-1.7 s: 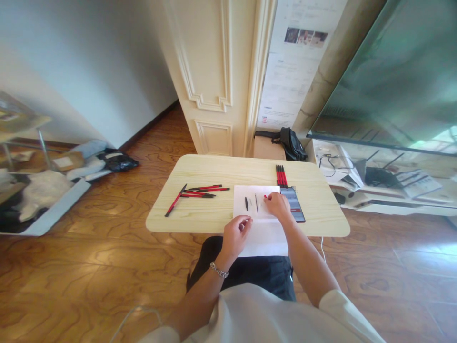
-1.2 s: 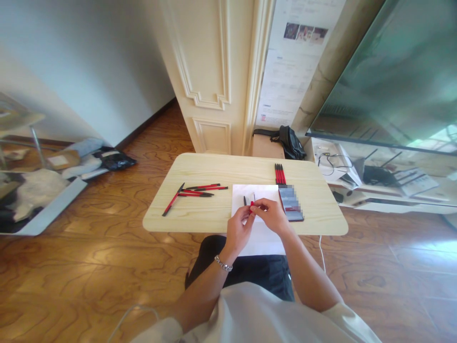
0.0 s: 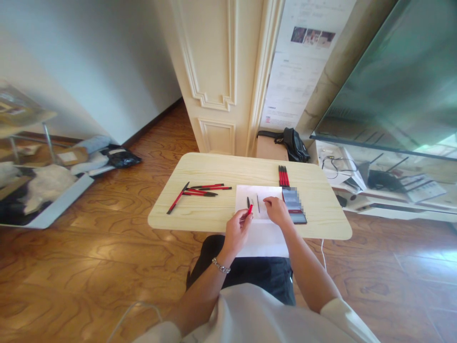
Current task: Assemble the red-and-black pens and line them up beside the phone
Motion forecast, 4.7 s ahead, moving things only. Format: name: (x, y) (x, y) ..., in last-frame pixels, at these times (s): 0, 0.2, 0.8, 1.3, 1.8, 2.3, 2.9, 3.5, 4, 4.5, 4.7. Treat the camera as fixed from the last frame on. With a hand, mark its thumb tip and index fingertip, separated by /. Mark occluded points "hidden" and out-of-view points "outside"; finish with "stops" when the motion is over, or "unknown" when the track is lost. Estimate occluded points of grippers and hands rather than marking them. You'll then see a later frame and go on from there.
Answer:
thin pen refill: (258, 204) (258, 204) (258, 204) (258, 204) (257, 199) (266, 191) (259, 199) (257, 205) (252, 206) (253, 203) (257, 204)
small pen spring: (253, 201) (253, 201) (253, 201) (253, 201) (253, 201) (253, 201) hidden hidden hidden (258, 191) (263, 189)
right hand: (266, 202)/(263, 202) (265, 201)/(261, 200) (260, 207)/(256, 206) (260, 208)/(255, 205) (259, 202)/(261, 204) (267, 190)/(264, 188) (259, 203)/(256, 203) (256, 210)/(257, 212) (254, 200)/(255, 201) (262, 193)/(258, 190) (266, 191)/(264, 188)

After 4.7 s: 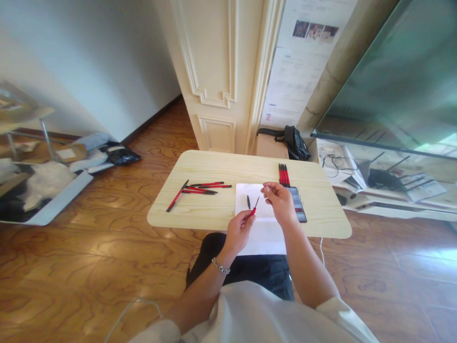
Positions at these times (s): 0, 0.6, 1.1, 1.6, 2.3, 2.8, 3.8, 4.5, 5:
black pen grip tip: (248, 201) (248, 201) (248, 201) (254, 194) (256, 194) (255, 204) stops
left hand: (254, 217)/(256, 213) (254, 217)/(255, 213) (251, 218)/(252, 215) (248, 217)/(249, 214) (251, 218)/(252, 214) (254, 219)/(258, 219) (259, 220)/(257, 221) stops
right hand: (266, 189)/(264, 186) (260, 194)/(258, 190) (254, 201)/(252, 195) (253, 191)/(252, 193) (258, 190)/(257, 187) (257, 200)/(255, 197) (258, 201)/(258, 203) (258, 200)/(256, 202) (256, 200)/(254, 204)

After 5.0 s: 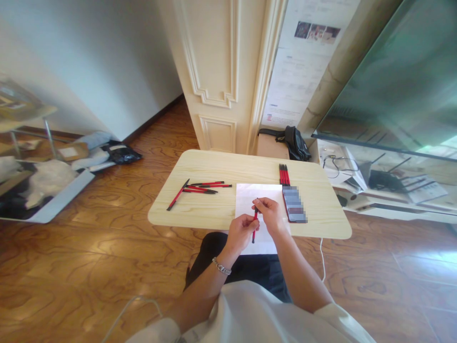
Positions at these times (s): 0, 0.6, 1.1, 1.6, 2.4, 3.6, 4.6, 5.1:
red-and-black pen (barrel): (255, 220) (247, 204) (271, 203) (276, 201) (279, 197) (252, 189) (277, 189) (275, 190)
left hand: (258, 221)/(258, 224) (250, 207)/(249, 204) (253, 214)/(253, 206) (239, 210)/(240, 207) (240, 203)/(243, 196) (241, 205)/(243, 195) (240, 205)/(242, 196) (242, 202)/(244, 197)
right hand: (256, 200)/(254, 204) (262, 208)/(260, 209) (285, 189)/(282, 190) (288, 185)/(283, 192) (291, 181)/(281, 185) (245, 188)/(244, 190) (289, 178)/(277, 188) (289, 176)/(285, 176)

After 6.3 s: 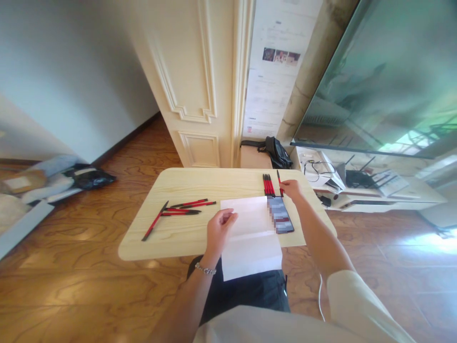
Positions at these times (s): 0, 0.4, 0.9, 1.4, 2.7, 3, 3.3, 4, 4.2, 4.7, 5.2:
red-and-black pen (barrel): (155, 221) (155, 221) (155, 221) (155, 221) (189, 220) (238, 232) (246, 227) (245, 227) (245, 227) (246, 227) (240, 231)
left hand: (236, 215)/(233, 210) (219, 221)/(216, 218) (219, 222)/(216, 219) (218, 222)/(216, 219) (191, 224)/(194, 225) (241, 233)/(244, 243) (243, 233)/(246, 234) (223, 230)/(225, 228) (223, 230)/(224, 228) (225, 228)/(226, 225) (244, 227)/(246, 229)
right hand: (277, 185)/(278, 186) (276, 186)/(276, 186) (273, 186)/(274, 187) (274, 186)/(275, 188) (234, 227)/(231, 224) (241, 225)/(239, 222) (246, 220)/(244, 221) (252, 221)/(251, 222) (252, 219)/(251, 221) (241, 214)/(245, 215) (243, 214)/(237, 213)

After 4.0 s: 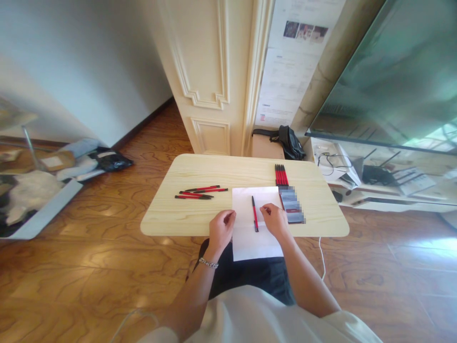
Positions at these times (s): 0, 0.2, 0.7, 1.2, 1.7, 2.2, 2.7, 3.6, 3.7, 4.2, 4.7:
red-and-black pen (barrel): (255, 214) (255, 214) (256, 214) (251, 217) (252, 222) (253, 224) (252, 225) (252, 226) (252, 226) (251, 228) (251, 230)
left hand: (235, 215)/(236, 213) (235, 215)/(236, 213) (237, 213)/(237, 210) (256, 213)/(257, 216) (254, 214)/(256, 223) (255, 216)/(260, 222) (255, 217)/(260, 221) (255, 217)/(260, 219) (255, 217)/(259, 219) (255, 217)/(260, 217) (255, 220)/(257, 213)
right hand: (263, 208)/(262, 209) (263, 207)/(261, 209) (251, 201)/(255, 202) (255, 201)/(250, 199) (258, 197)/(249, 201) (257, 199)/(253, 200) (255, 200)/(251, 203) (254, 200)/(252, 202) (255, 199)/(250, 201) (254, 202)/(251, 202) (259, 190)/(257, 192)

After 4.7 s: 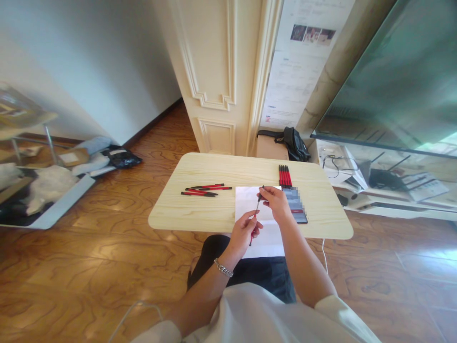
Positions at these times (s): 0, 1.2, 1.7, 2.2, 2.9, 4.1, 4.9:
red-and-black pen (barrel): (253, 228) (247, 230) (246, 231) (244, 230) (247, 233) (251, 231) (253, 221)
black pen grip tip: (261, 193) (246, 203) stops
thin pen refill: (258, 205) (250, 208) (248, 210) (246, 210) (258, 205) stops
left hand: (257, 218)/(260, 212) (250, 220)/(252, 214) (248, 221)/(251, 216) (247, 218)/(249, 214) (250, 220)/(253, 215) (254, 218)/(253, 212) (255, 213)/(255, 212)
right hand: (262, 189)/(260, 191) (253, 199)/(252, 203) (254, 194)/(255, 201) (253, 197)/(254, 204) (257, 200)/(258, 204) (264, 200)/(260, 198) (258, 219)/(256, 216)

